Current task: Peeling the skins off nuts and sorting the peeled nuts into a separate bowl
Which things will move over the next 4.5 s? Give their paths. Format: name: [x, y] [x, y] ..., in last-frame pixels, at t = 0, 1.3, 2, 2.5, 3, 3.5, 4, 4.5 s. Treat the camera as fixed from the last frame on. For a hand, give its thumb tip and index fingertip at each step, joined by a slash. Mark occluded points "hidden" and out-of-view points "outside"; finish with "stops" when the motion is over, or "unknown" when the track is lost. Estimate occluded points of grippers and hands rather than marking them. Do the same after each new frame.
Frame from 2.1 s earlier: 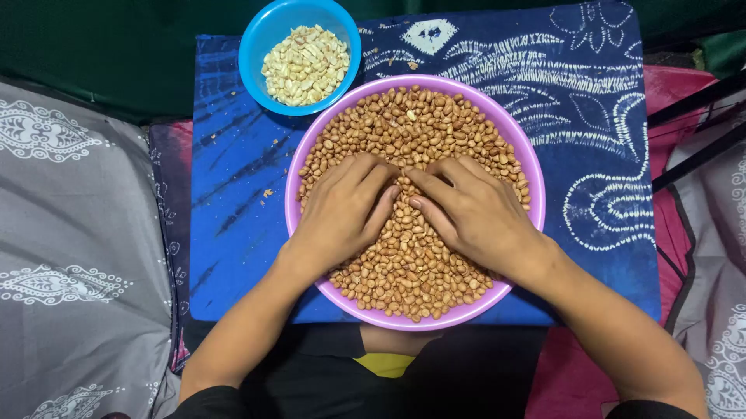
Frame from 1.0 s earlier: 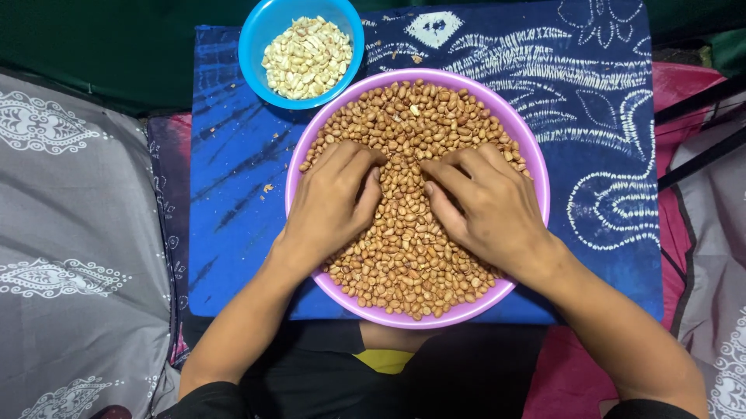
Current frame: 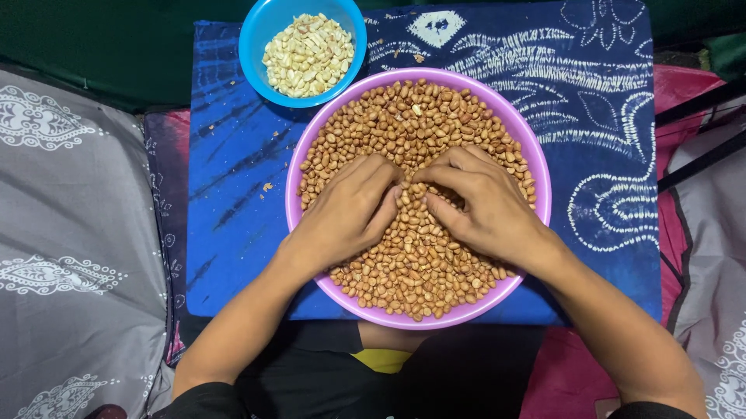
small peanut: hidden hidden [390, 176] [390, 176] [391, 184] [392, 186] [394, 188] [397, 193]
left hand: [395, 188]/[399, 185] [395, 202]/[392, 198] [378, 183]/[379, 171] [378, 189]/[377, 180] [382, 195]/[383, 186] [382, 198]/[384, 189] [385, 200]/[386, 193] [388, 206]/[390, 196]
right hand: [431, 197]/[416, 181] [442, 197]/[431, 183] [427, 201]/[408, 174] [424, 204]/[406, 184] [421, 207]/[407, 189] [424, 209]/[411, 192] [425, 210]/[407, 193] [428, 215]/[411, 198]

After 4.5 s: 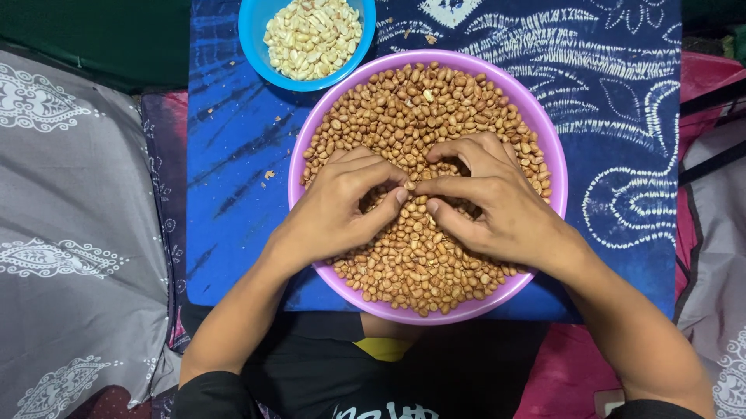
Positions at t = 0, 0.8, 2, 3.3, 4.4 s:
small peanut: [409, 185] [420, 184] [431, 202] [436, 213] [438, 215]
left hand: [399, 197]/[401, 187] [410, 192]/[411, 178] [423, 206]/[423, 199] [431, 223]/[433, 213] [433, 220]/[435, 217]
right hand: [440, 208]/[422, 189] [443, 198]/[430, 185] [445, 212]/[443, 199] [457, 207]/[441, 213] [445, 217]/[435, 231]

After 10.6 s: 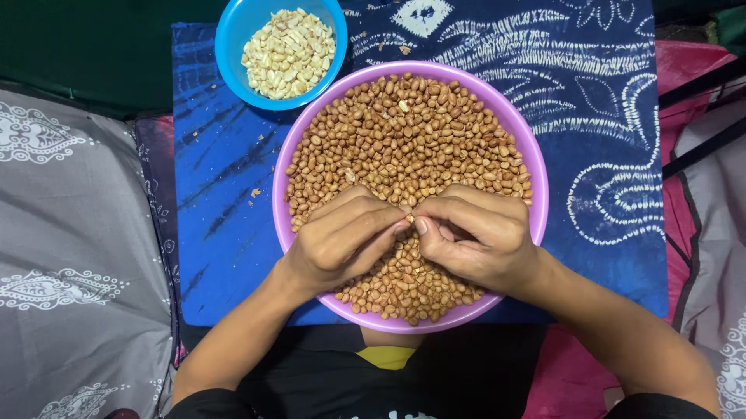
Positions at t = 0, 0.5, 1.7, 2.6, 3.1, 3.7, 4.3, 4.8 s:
right hand: [423, 216]/[418, 219] [424, 211]/[417, 217] [417, 228]/[406, 224] [428, 231]/[410, 231] [424, 223]/[408, 219] stops

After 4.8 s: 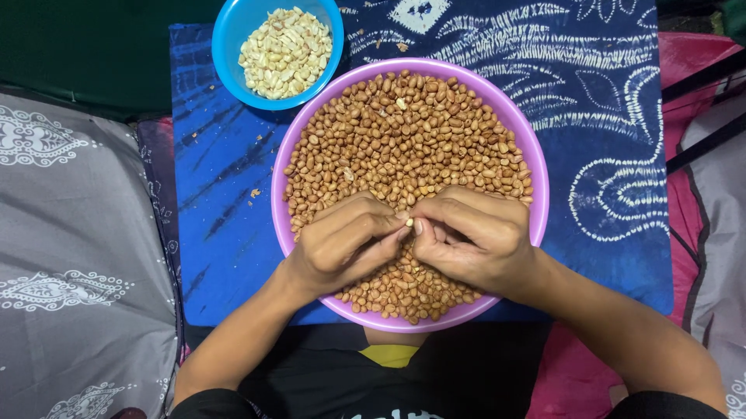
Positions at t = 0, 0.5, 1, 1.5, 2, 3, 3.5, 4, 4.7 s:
small peanut: [409, 221] [407, 218] [408, 223] [402, 214] [401, 211] [409, 213] [408, 218] [398, 205] [401, 210]
left hand: [404, 228]/[406, 227] [398, 223]/[403, 222] [401, 229]/[405, 228] [393, 217]/[401, 211] [392, 214]/[401, 212] [401, 219]/[412, 212] [399, 225]/[411, 213] [387, 209]/[401, 196] [393, 214]/[398, 203]
right hand: [423, 216]/[413, 218] [424, 218]/[411, 216] [423, 216]/[408, 214] [420, 216]/[407, 211] [422, 204]/[415, 203] [422, 210]/[408, 211] [432, 210]/[432, 228] [418, 211]/[404, 202] [415, 216]/[407, 213]

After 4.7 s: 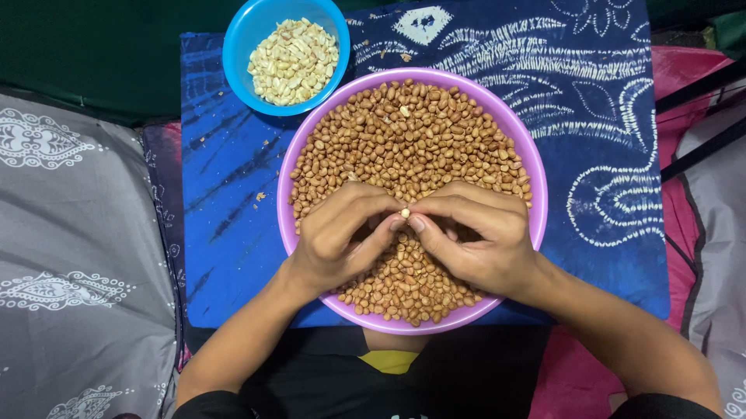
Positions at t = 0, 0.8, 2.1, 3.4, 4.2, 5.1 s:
left hand: [397, 217]/[401, 207] [399, 229]/[406, 227] [400, 227]/[406, 225] [399, 217]/[406, 209] stops
right hand: [418, 219]/[411, 216] [428, 223]/[408, 218] [424, 220]/[410, 219] [437, 214]/[440, 233] [425, 218]/[417, 213] [417, 218]/[413, 210]

